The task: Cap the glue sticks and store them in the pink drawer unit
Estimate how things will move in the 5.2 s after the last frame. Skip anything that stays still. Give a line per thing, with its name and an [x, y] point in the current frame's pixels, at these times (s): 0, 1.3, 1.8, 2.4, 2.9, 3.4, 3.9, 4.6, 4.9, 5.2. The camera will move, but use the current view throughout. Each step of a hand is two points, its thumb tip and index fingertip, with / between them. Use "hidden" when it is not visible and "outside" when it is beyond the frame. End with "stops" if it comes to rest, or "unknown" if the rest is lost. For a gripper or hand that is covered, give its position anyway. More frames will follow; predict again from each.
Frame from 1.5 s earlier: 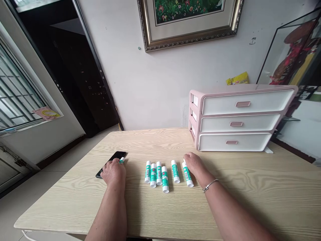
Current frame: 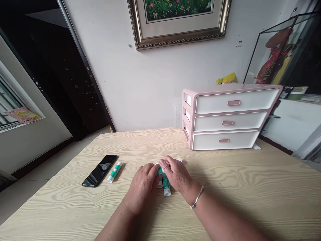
green and white glue stick: [159, 171] [113, 169] [109, 173] stops
green and white glue stick: [149, 179] [149, 179] [152, 180] [145, 171] [159, 175] [158, 179] [140, 180] [121, 171] [119, 172] [118, 170]
white glue stick cap: [149, 169] [149, 169] [151, 168] [149, 165] [161, 162] [174, 159] [188, 156] [188, 160] [185, 161] [182, 162]
left hand: [160, 175]/[162, 169] [117, 167]/[110, 168] [149, 170]/[146, 170] [148, 172]/[147, 170] [164, 178]/[163, 170] [163, 180]/[164, 186] [143, 169]/[150, 180] [124, 171]/[119, 172] [120, 172]/[116, 170] [119, 169]/[115, 167]
right hand: [162, 160]/[161, 164] [187, 152]/[187, 151] [182, 159]/[181, 157] [178, 150]/[176, 152] [164, 161]/[160, 163] [166, 166]/[160, 169] [189, 149]/[182, 151] [189, 162]/[187, 158] unknown

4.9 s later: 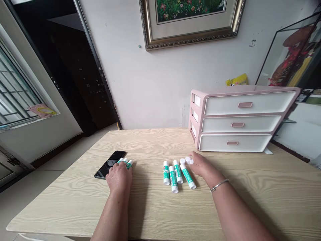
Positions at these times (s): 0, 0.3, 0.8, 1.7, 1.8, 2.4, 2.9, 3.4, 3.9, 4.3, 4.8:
green and white glue stick: [166, 173] [166, 173] [167, 173] [164, 164] [165, 165] [170, 171] [164, 176] [162, 181] [145, 161] [133, 166] [132, 168]
left hand: [129, 167]/[125, 165] [127, 164]/[124, 162] [163, 166]/[160, 168] [166, 168]/[164, 163] [167, 169]/[166, 165] [176, 174]/[176, 177] [172, 175]/[170, 183] [169, 175]/[170, 187] [149, 161]/[147, 163] [135, 165]/[131, 166] [143, 162]/[143, 163]

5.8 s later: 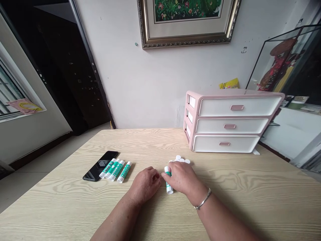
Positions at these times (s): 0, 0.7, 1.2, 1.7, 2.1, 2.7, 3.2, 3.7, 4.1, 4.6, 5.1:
green and white glue stick: [169, 180] [157, 170] [155, 173] [158, 180] [149, 173] [129, 168] [129, 169] stops
green and white glue stick: [172, 173] [172, 173] [172, 173] [172, 173] [172, 173] [172, 173] [172, 173] [172, 173] [172, 173] [166, 174] [159, 169]
white glue stick cap: [167, 169] [157, 162] hidden hidden hidden hidden hidden [190, 162] [188, 159] [182, 158] [182, 158]
white glue stick cap: [170, 163] [170, 163] [170, 163] [170, 163] [170, 163] [170, 163] [170, 163] [170, 163] [170, 163] [164, 164] [154, 163]
left hand: [159, 177]/[160, 181] [159, 167]/[163, 170] [160, 175]/[162, 169] [168, 189]/[167, 188] [151, 174]/[151, 174] [130, 169]/[128, 162] [143, 169]/[143, 164] [146, 171]/[147, 169] [147, 172]/[149, 173] [152, 173]/[154, 175] [157, 169]/[157, 179]
right hand: [165, 173]/[170, 173] [159, 171]/[157, 171] [160, 163]/[160, 166] [164, 169]/[158, 169] [190, 146]/[187, 145] [191, 148]/[188, 150] [192, 158]/[191, 154] [191, 162]/[186, 155] [188, 158]/[184, 152] [167, 166]/[171, 169] [161, 168]/[166, 172]

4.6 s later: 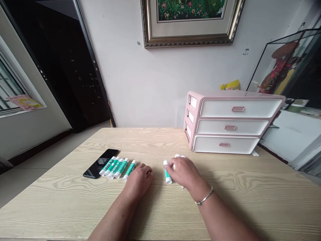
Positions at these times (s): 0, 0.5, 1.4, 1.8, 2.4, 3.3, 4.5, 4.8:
green and white glue stick: [168, 172] [161, 167] [159, 174] [153, 176] [144, 170] [133, 168] [133, 172] [133, 172]
green and white glue stick: [184, 174] [184, 174] [184, 174] [184, 174] [184, 174] [182, 177] [159, 172] [161, 174]
white glue stick cap: [166, 163] [155, 161] hidden hidden [189, 159] hidden [186, 160] [186, 160]
left hand: [152, 171]/[153, 174] [157, 168]/[157, 178] [166, 177]/[166, 175] [159, 174]/[159, 182] [145, 170]/[143, 171] [134, 167]/[131, 167] [164, 179]/[164, 173] [166, 178]/[167, 183]
right hand: [167, 165]/[171, 168] [161, 167]/[165, 171] [163, 163]/[159, 164] unknown

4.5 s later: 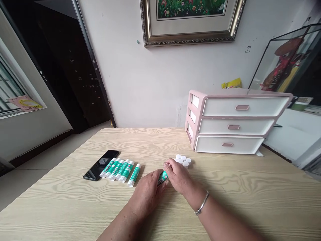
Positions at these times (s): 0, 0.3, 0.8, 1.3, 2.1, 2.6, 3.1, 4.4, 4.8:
green and white glue stick: [162, 177] [162, 180] [161, 190] [160, 197] [163, 179] [157, 176] [150, 174] [137, 173] [137, 173]
white glue stick cap: hidden hidden hidden hidden hidden [191, 156] hidden hidden [191, 166]
left hand: [167, 181]/[166, 175] [168, 181]/[169, 186] [166, 183]/[167, 194] [164, 186]/[168, 202] [168, 183]/[167, 180] [160, 177]/[157, 182] [150, 177]/[147, 178] [127, 162]/[124, 161] [124, 164]/[118, 159]
right hand: [165, 163]/[164, 169] [167, 167]/[162, 169] [166, 173]/[163, 178] [166, 184]/[164, 189] [169, 166]/[166, 171] [193, 149]/[190, 150] unknown

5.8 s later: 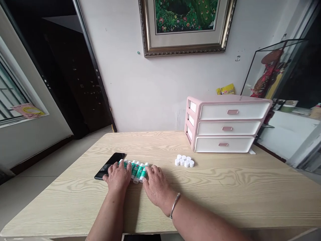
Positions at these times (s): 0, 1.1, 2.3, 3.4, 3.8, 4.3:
left hand: [129, 162]/[123, 160] [149, 179]/[151, 169] [156, 182]/[156, 167] [154, 173]/[154, 166] [157, 180]/[156, 167] [156, 182]/[157, 168]
right hand: [145, 179]/[144, 169] [170, 184]/[161, 176] [169, 200]/[163, 176] [173, 176]/[169, 169] [167, 207]/[163, 177] [173, 197]/[165, 179]

